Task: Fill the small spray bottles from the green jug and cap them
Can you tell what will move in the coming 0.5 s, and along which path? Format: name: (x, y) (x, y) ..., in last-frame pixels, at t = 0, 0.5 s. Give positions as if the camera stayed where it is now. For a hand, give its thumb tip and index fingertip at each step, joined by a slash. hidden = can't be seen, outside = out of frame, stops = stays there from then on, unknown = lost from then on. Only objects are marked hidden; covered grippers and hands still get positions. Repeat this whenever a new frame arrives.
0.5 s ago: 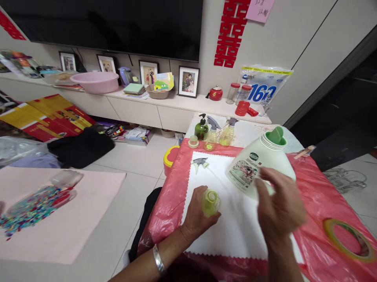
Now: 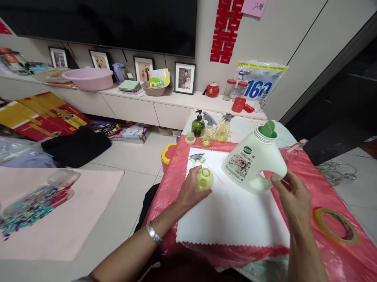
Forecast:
right hand: (271, 176)/(278, 168) (264, 171)/(271, 171)

